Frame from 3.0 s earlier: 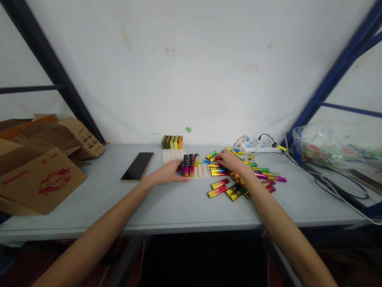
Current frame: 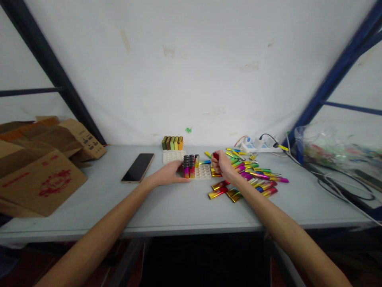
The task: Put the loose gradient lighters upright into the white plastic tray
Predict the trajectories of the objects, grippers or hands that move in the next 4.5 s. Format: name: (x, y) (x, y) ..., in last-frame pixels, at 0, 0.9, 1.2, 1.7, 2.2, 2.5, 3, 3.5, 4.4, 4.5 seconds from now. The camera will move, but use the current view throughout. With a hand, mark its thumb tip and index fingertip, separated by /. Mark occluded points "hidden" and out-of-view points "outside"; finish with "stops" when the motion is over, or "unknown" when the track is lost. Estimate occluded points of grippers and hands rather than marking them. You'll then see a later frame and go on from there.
red-gold gradient lighter: (215, 159) (203, 163) (199, 162) stops
right hand: (214, 151)/(217, 160) (202, 159)/(201, 161) (202, 159)/(202, 157) (199, 163)/(198, 161) (218, 158)/(216, 153) (213, 161)/(212, 161) (219, 158)/(215, 155) (216, 148)/(216, 142) (208, 151)/(215, 162) (209, 152)/(215, 162)

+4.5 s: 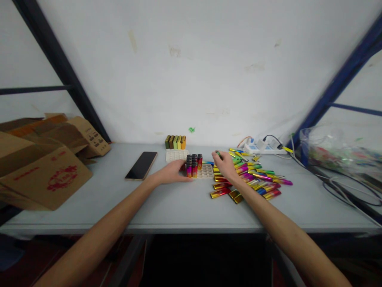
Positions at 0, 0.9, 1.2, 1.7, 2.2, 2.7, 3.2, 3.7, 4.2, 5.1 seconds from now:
green-gold gradient lighter: (219, 156) (204, 164) (202, 167) stops
green-gold gradient lighter: hidden hidden hidden hidden (234, 153) (225, 156) (225, 156) (220, 154) (218, 156) (218, 159)
right hand: (212, 152)/(217, 162) (203, 160)/(209, 165) (200, 165)/(205, 168) (218, 154)/(219, 156) (233, 154)/(233, 153) (225, 159)/(227, 157) (222, 159)/(223, 159) (215, 155)/(215, 153) (215, 151)/(216, 159) (213, 155)/(219, 163)

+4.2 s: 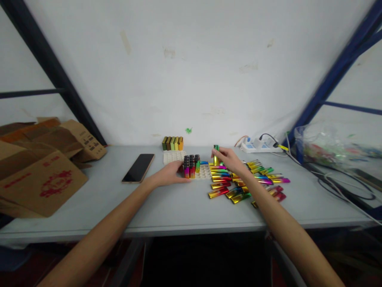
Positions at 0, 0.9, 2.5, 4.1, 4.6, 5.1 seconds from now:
green-gold gradient lighter: (216, 155) (215, 159) (199, 169) stops
right hand: (212, 151)/(213, 159) (210, 156)/(217, 163) (195, 172)/(202, 173) (254, 160)/(258, 161) (251, 160)/(256, 164) (250, 159)/(255, 161)

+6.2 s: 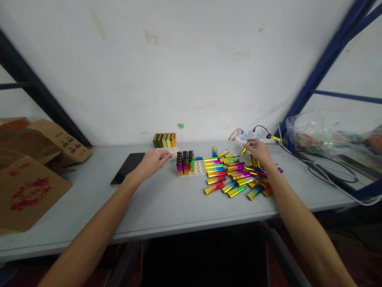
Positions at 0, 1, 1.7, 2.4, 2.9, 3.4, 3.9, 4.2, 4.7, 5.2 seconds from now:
silver-gold gradient lighter: (246, 148) (205, 150) (209, 153) (200, 154) (196, 159) stops
purple-gold gradient lighter: hidden hidden hidden hidden hidden hidden hidden (232, 163) (233, 157) (217, 146)
left hand: (173, 155)/(170, 160) (171, 157)/(165, 163) (176, 156)/(167, 169) (176, 155)/(163, 166) (174, 153)/(165, 166) (172, 155)/(165, 167) (171, 154)/(166, 166) (169, 157)/(171, 160) (171, 159)/(170, 161) (167, 174)/(174, 162)
right hand: (243, 145)/(246, 143) (204, 146)/(204, 154) (203, 151)/(213, 158) (199, 153)/(203, 157) (197, 159)/(198, 161) (221, 151)/(219, 152) (227, 147)/(227, 149) (237, 165)/(235, 166) (235, 160)/(235, 162) (215, 141)/(217, 145)

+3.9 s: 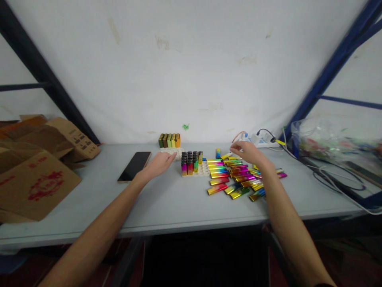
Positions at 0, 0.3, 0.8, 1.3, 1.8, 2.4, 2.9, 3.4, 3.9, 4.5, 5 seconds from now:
purple-gold gradient lighter: hidden (236, 165) (237, 160) (222, 148) (213, 153) (214, 158) (214, 157) (205, 161) (202, 161) stops
left hand: (176, 154)/(171, 165) (174, 157)/(175, 160) (176, 159)/(174, 161) (171, 174)/(178, 161) (184, 180)/(182, 165) (189, 178)/(182, 167) stops
right hand: (231, 150)/(231, 151) (240, 168)/(239, 169) (239, 162)/(238, 165) (219, 143)/(222, 147) (209, 151)/(211, 156) (211, 149)/(216, 162) (211, 147)/(212, 162) (203, 158)/(205, 159) (203, 158)/(203, 159) (202, 161)/(204, 161) (204, 158)/(200, 149)

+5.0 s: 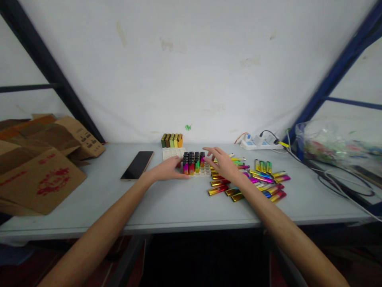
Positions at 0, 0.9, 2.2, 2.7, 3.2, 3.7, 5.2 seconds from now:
green-gold gradient lighter: hidden hidden hidden hidden (232, 178) (229, 159) (208, 162)
right hand: (206, 158)/(202, 150) (228, 165)/(226, 162) (234, 166)/(232, 163) (237, 154)/(235, 157) (233, 177)/(231, 172) (226, 169)/(229, 165) (205, 158)/(207, 161)

